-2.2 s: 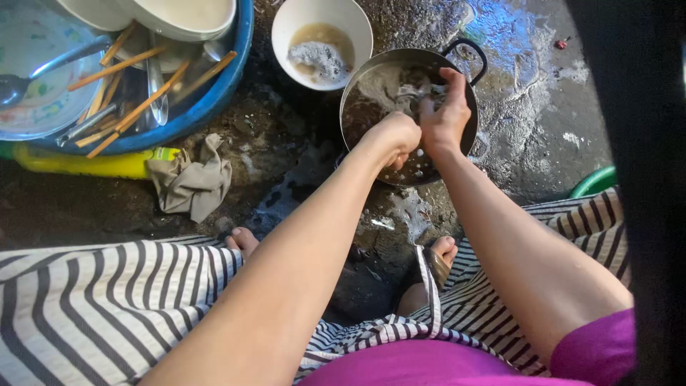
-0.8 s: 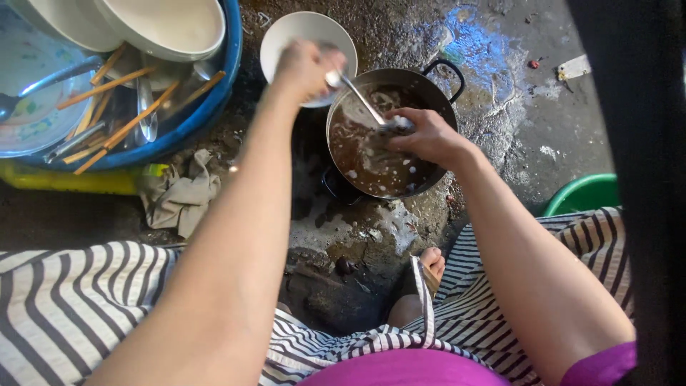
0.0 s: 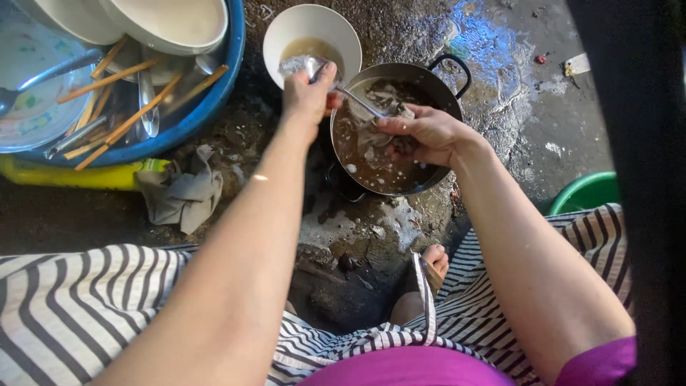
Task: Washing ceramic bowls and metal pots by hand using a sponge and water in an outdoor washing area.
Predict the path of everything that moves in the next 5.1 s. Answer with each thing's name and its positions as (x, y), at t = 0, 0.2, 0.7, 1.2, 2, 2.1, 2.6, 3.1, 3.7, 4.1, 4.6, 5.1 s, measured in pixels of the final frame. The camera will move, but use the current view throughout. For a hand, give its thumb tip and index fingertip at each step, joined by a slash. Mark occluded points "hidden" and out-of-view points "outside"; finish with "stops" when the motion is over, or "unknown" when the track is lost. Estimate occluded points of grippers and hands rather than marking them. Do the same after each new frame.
metal spoon: (352, 95) (325, 91) (284, 95) hidden hidden hidden hidden (395, 115) (397, 115) (397, 115) (398, 115) (404, 115)
small grey dishcloth: (388, 127) (371, 116) (318, 68) (332, 69) (400, 100) (399, 98) (417, 91) (434, 102) (401, 96) (403, 107) (437, 110) (424, 112)
left hand: (334, 68)/(334, 81) (348, 98)/(350, 97) (292, 100)/(294, 104) (312, 103)/(312, 99) (393, 126)/(395, 120) (393, 126)/(399, 121) (395, 119)/(402, 111) (381, 119)/(384, 118) (375, 102)/(378, 77) (371, 132)/(365, 122) (384, 131)/(375, 142) (395, 122)/(381, 141)
right hand: (383, 122)/(378, 118) (356, 135)/(364, 123) (315, 74)/(315, 53) (307, 68)/(320, 64) (412, 78)/(432, 80) (418, 81)/(424, 83) (408, 82)/(406, 71) (460, 77)/(447, 75) (388, 102)/(399, 76) (395, 108)/(424, 77) (442, 94)/(439, 90) (416, 99)/(415, 98)

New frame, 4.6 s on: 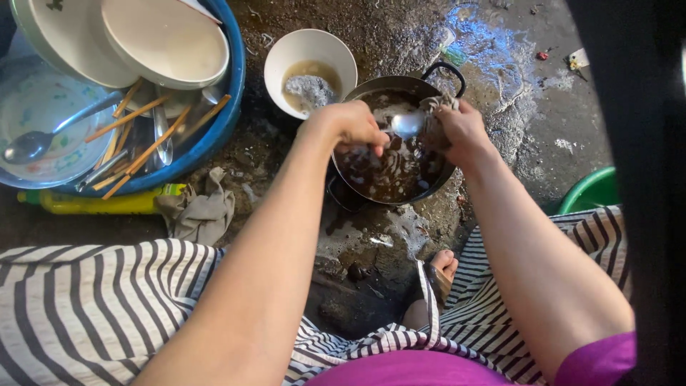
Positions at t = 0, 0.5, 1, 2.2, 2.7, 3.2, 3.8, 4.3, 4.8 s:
metal spoon: (396, 128) (400, 126) (399, 107) (348, 96) (291, 95) (219, 95) hidden hidden hidden
small grey dishcloth: (436, 118) (423, 122) (402, 112) (405, 115) (416, 99) (363, 104) (380, 104) (418, 154) (393, 259)
left hand: (384, 144)/(377, 155) (394, 134)/(382, 153) (381, 137)/(378, 141) (352, 98)/(357, 98) (394, 127)/(401, 129) (227, 95)/(225, 88) (311, 99)/(300, 89) (340, 122)/(329, 111) (409, 73)/(401, 67)
right hand: (438, 102)/(437, 99) (414, 110)/(414, 109) (393, 100)/(397, 109) (381, 139)/(386, 129) (402, 104)/(422, 75) (351, 102)/(365, 89) (368, 105)/(378, 93) (423, 137)/(421, 136) (371, 228)/(377, 246)

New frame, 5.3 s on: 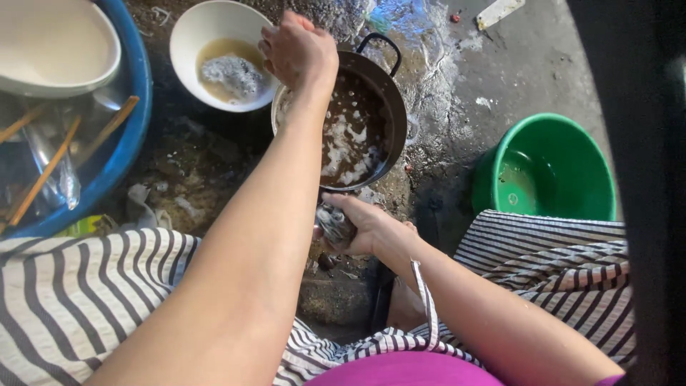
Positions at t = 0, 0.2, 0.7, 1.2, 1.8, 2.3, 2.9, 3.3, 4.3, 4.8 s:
small grey dishcloth: (333, 224) (334, 221) (434, 139) (440, 104) (372, 97) (298, 83) (429, 149) (357, 121) (300, 132) (316, 118)
white ceramic bowl: (226, 56) (226, 56) (226, 56) (216, 58) (210, 38) (202, 43) (209, 52) (238, 110) (218, 116) (208, 111)
dark two-handled metal pot: (339, 121) (344, 121) (371, 85) (367, 86) (316, 50) (238, 5) (356, 84) (319, 100) stops
soapy steel wool scrubber: (232, 75) (232, 75) (232, 75) (222, 76) (209, 36) (186, 46) (201, 56) (235, 116) (185, 82) (205, 58)
left hand: (312, 34)/(307, 35) (333, 36)/(323, 36) (275, 28)/(264, 33) (229, 91)/(241, 89) (207, 48)/(218, 54) (217, 66)/(231, 74) (213, 83)/(219, 86) (229, 134)/(236, 141) (203, 57)/(203, 62) (185, 119)/(171, 109)
right hand: (326, 195)/(318, 211) (318, 194)/(313, 204) (439, 117)/(437, 118) (447, 65)/(440, 66) (367, 71)/(366, 75) (299, 86)/(298, 79) (438, 134)/(432, 137) (357, 99)/(360, 85) (293, 106)/(290, 119) (315, 95)/(302, 103)

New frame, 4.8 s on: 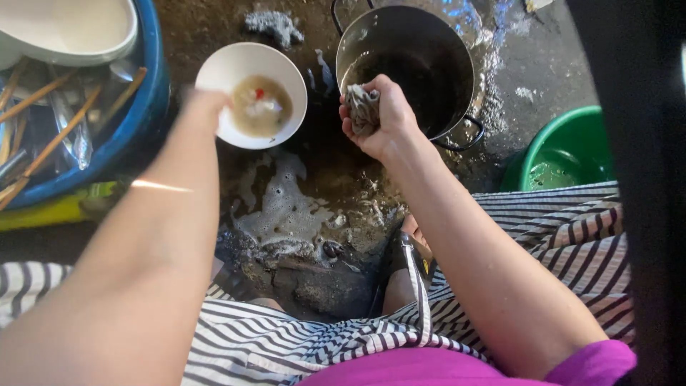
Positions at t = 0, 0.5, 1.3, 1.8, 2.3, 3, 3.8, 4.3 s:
small grey dishcloth: (361, 108) (354, 107) (395, 102) (388, 62) (331, 82) (319, 59) (259, 132) (283, 122)
white ceramic bowl: (252, 95) (250, 65) (296, 40) (355, 43) (357, 64) (338, 104) (254, 85) (262, 76)
left hand: (230, 101)/(218, 90) (238, 108)/(238, 94) (261, 40)/(254, 18) (319, 48)/outside (312, 58)/(311, 46) (302, 48)/(316, 69) (191, 48)/(180, 45) (200, 43)/(180, 36)
right hand: (363, 85)/(349, 92) (355, 86)/(343, 94) (405, 85)/(392, 85) (402, 48)/(396, 50) (321, 75)/(320, 87) (331, 79)/(313, 66) (265, 134)/(266, 127) (288, 132)/(298, 114)

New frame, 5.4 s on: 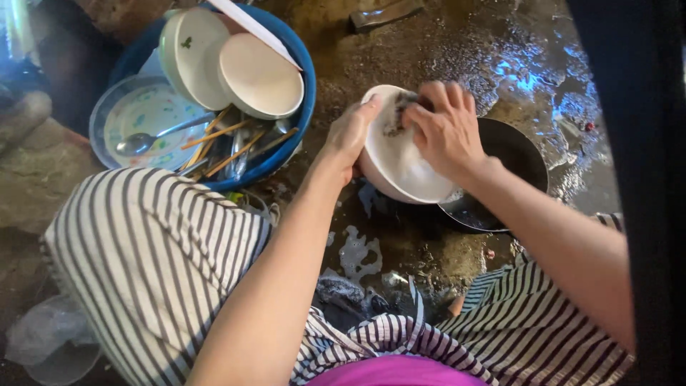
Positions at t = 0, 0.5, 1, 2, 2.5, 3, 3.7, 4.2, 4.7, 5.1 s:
small grey dishcloth: (405, 109) (376, 124) (381, 134) (390, 164) (380, 194) (352, 214) stops
white ceramic bowl: (405, 147) (391, 112) (374, 99) (363, 174) (357, 210) (352, 206) stops
left hand: (376, 97)/(385, 102) (341, 84)/(332, 87) (345, 70)/(325, 62) (337, 166)/(327, 154) (336, 186)/(323, 179) (297, 69)/(287, 65) outside outside (185, 44)/(186, 49) (180, 47)/(181, 46)
right hand: (419, 133)/(409, 124) (365, 109)/(357, 105) (383, 144)/(384, 142) (375, 154)/(381, 154) (380, 204)/(374, 194) (316, 150)/(321, 146) (231, 102)/(229, 98) (218, 75)/(214, 72) (241, 43)/(236, 40) (235, 42)/(221, 32)

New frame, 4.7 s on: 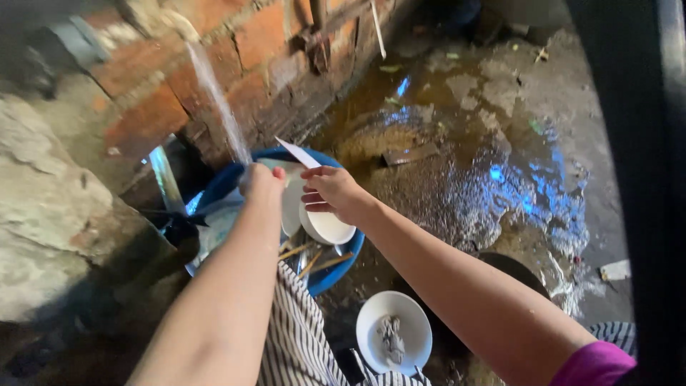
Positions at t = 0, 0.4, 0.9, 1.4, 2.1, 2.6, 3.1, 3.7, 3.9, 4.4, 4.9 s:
left hand: (257, 164)/(256, 167) (247, 156)/(247, 155) (260, 153)/(268, 149) (272, 145)/(274, 132) (268, 139)/(278, 137) (270, 136)/(274, 131) (260, 141)/(263, 145) (176, 137)/(185, 132) (161, 141)/(170, 132) (190, 135)/(195, 135) (185, 140)/(193, 137)
right hand: (307, 183)/(302, 179) (303, 181)/(293, 173) (274, 142)/(269, 128) (278, 127)/(275, 122) (272, 128)/(267, 129) (271, 128)/(271, 130) (296, 176)/(292, 175) (353, 259)/(344, 260) (362, 261)/(353, 263) (338, 237)/(332, 239) (341, 239)/(335, 240)

